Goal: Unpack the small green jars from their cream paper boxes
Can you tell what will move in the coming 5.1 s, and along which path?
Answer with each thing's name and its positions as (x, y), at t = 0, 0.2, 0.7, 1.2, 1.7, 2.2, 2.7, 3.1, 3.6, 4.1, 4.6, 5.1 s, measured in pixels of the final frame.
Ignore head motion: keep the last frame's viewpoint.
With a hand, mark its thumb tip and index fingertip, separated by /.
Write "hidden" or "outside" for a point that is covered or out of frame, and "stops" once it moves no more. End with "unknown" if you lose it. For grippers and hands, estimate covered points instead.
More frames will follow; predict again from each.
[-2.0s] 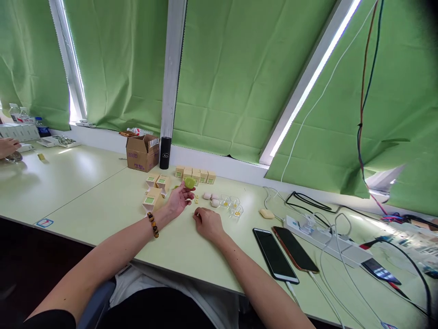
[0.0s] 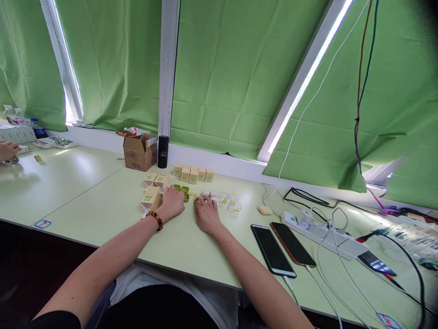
cream paper box with green label: (209, 175) (209, 175) (209, 175) (209, 175) (209, 175) (209, 175) (209, 175) (209, 175) (208, 175) (210, 176) (198, 201) (200, 205)
left hand: (186, 203)/(182, 202) (185, 204)/(182, 203) (183, 202)/(182, 202) (186, 200)/(184, 204) (179, 199)/(181, 203) (197, 216)/(194, 217) (198, 219)/(197, 218) (198, 218)/(198, 219) (198, 219)/(198, 219) (194, 202)/(197, 202) (198, 212)/(199, 194) (197, 214)/(197, 197)
right hand: (198, 209)/(194, 203) (198, 209)/(194, 204) (199, 209)/(194, 204) (199, 209)/(194, 203) (199, 209)/(194, 204) (215, 193)/(213, 187) (218, 180)/(215, 172) (212, 180)/(213, 166) (212, 180)/(211, 172) (215, 177)/(219, 171) (204, 198)/(207, 195) (204, 202)/(205, 199)

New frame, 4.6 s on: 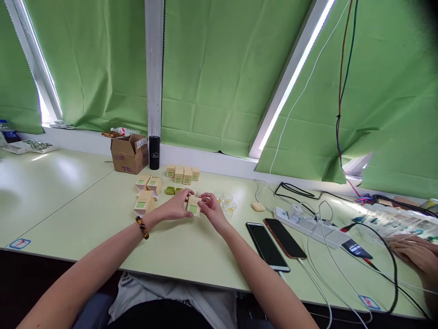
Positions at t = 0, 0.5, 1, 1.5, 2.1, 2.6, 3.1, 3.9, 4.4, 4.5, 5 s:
left hand: (194, 216)/(194, 196) (193, 217)/(192, 200) (189, 220)/(192, 205) (186, 216)/(190, 199) (178, 216)/(187, 197) (191, 216)/(192, 201) (192, 205)/(192, 195) (196, 216)/(201, 201) (193, 215)/(201, 205) stops
right hand: (199, 201)/(202, 197) (199, 205)/(200, 201) (200, 212)/(199, 202) (209, 209)/(206, 200) (206, 212)/(202, 203) (189, 220)/(194, 206) (190, 214)/(196, 199) (198, 214)/(199, 195) stops

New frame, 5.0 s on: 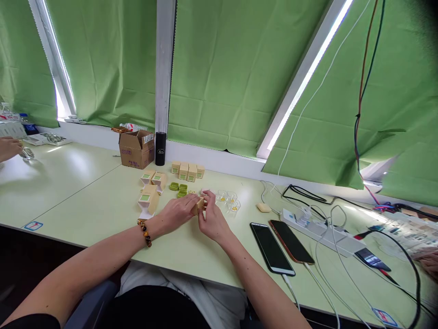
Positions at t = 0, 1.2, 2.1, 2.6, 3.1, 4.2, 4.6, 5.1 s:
cream paper box with green label: (200, 203) (198, 199) (197, 198) (192, 194) (189, 185) (196, 194) (201, 191) (199, 191)
small green jar case (second): hidden hidden hidden (203, 196) (204, 203) (199, 211) stops
clear plastic jar holder: hidden hidden hidden hidden (203, 208) (198, 218) stops
left hand: (196, 209)/(202, 201) (196, 208)/(201, 189) (193, 205)/(206, 194) (189, 201)/(200, 188) (185, 195)/(186, 178) (188, 193)/(195, 184) (193, 200)/(193, 181) (196, 204)/(196, 182)
right hand: (200, 210)/(201, 192) (219, 202)/(206, 191) (201, 201)/(200, 202) (210, 194)/(211, 198) (209, 197)/(209, 200) (205, 198)/(203, 195) (206, 195)/(208, 191) (202, 197)/(204, 191)

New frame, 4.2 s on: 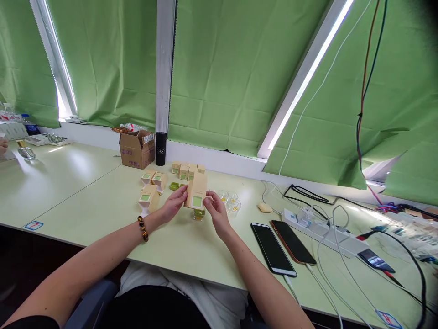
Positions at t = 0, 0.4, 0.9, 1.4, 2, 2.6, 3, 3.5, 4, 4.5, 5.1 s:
left hand: (188, 193)/(195, 184) (193, 200)/(194, 181) (197, 204)/(196, 182) (196, 204)/(197, 184) (193, 208)/(199, 184) (194, 202)/(200, 186) (201, 209)/(201, 187) (195, 198)/(199, 193) (198, 199)/(195, 203) (185, 193)/(188, 192) (185, 193)/(188, 195)

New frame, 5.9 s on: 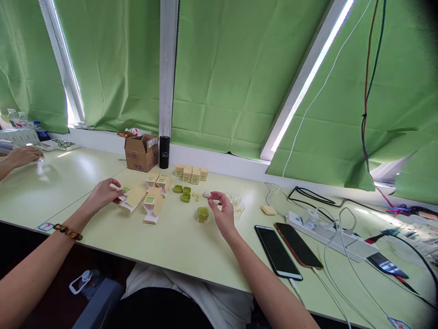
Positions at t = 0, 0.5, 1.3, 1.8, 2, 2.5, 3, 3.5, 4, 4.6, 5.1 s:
small green jar case (second): (203, 212) (203, 212) (203, 212) (203, 212) (203, 212) (201, 199) (202, 196) (209, 195) (213, 194) (200, 195) (203, 205)
clear plastic jar holder: (202, 219) (202, 219) (202, 219) (202, 219) (203, 219) (201, 204) (202, 202) (206, 200) (211, 199) (202, 200) (206, 207)
left hand: (129, 192)/(120, 187) (138, 198)/(130, 199) (153, 212)/(159, 201) (186, 213)/(192, 200) (200, 222)/(202, 212) (201, 200)/(200, 193) (198, 198)/(204, 197) (200, 199)/(201, 196) (200, 199)/(201, 197) (203, 202)/(208, 197) (206, 212)/(208, 200)
right hand: (210, 199)/(211, 194) (208, 200)/(208, 196) (207, 202)/(207, 197) (213, 212)/(209, 202) (208, 223)/(204, 209) (206, 204)/(204, 198) (206, 205)/(208, 198) (214, 201)/(208, 194) (216, 200)/(212, 192) (203, 208)/(210, 196) (208, 203)/(207, 201)

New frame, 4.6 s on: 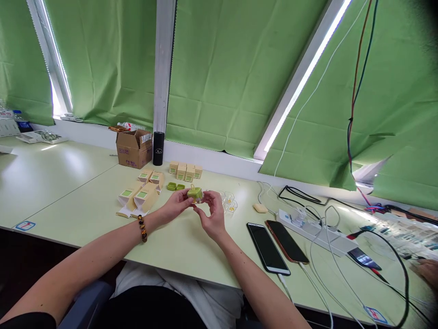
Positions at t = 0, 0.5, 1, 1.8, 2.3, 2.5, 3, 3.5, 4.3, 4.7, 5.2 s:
small green jar case (second): (194, 193) (197, 203) (195, 197) (193, 198) (186, 192) stops
clear plastic jar holder: (196, 198) (200, 204) (196, 202) (196, 201) (204, 194) (203, 195) (204, 191) (213, 191) (210, 191) (227, 192) (225, 202)
left hand: (197, 200)/(202, 194) (199, 210)/(202, 198) (198, 205)/(198, 196) (191, 192)/(193, 194) unknown
right hand: (196, 206)/(204, 193) (202, 201)/(201, 199) (193, 206)/(197, 195) (192, 205)/(198, 192) (202, 202)/(209, 189) (204, 203)/(209, 191) (206, 200)/(210, 192) (221, 191)/(211, 197) (209, 196)/(216, 183) (229, 197)/(228, 187) (229, 206)/(225, 199)

